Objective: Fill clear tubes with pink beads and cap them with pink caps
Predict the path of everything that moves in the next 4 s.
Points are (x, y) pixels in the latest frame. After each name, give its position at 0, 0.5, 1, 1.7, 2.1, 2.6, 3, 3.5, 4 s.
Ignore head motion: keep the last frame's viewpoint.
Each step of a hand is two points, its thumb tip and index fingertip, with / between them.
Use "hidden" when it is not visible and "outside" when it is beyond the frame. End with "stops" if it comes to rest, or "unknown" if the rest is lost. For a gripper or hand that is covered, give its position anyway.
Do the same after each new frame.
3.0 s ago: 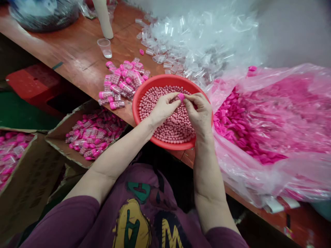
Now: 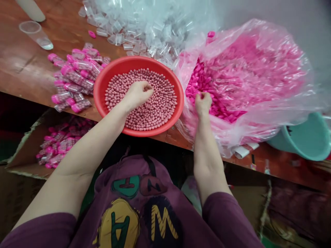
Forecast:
clear plastic tube: hidden hidden hidden (182, 47) (150, 94) (152, 80) (153, 81) (140, 79) (145, 74)
left hand: (151, 92)/(153, 92) (152, 83)/(153, 83) (155, 87)/(159, 88) (128, 66)/(131, 63) (126, 65)/(127, 68) (149, 83)/(145, 79) (135, 70)/(135, 71) (121, 60)/(124, 61) (142, 70)/(146, 70)
right hand: (199, 94)/(198, 93) (190, 94)/(194, 89) (161, 73)/(157, 61) (172, 46)/(173, 42) (146, 95)/(144, 93) (148, 85)/(150, 76) (152, 82)/(151, 78) (137, 87)/(141, 82) (142, 80)/(146, 61)

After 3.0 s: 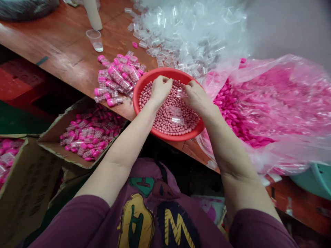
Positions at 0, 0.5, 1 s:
clear plastic tube: (181, 93) (171, 90) (180, 86)
left hand: (171, 82)/(171, 82) (162, 72)/(164, 73) (178, 83)/(183, 83)
right hand: (180, 94)/(179, 90) (167, 96)/(170, 92) (177, 91)/(182, 76)

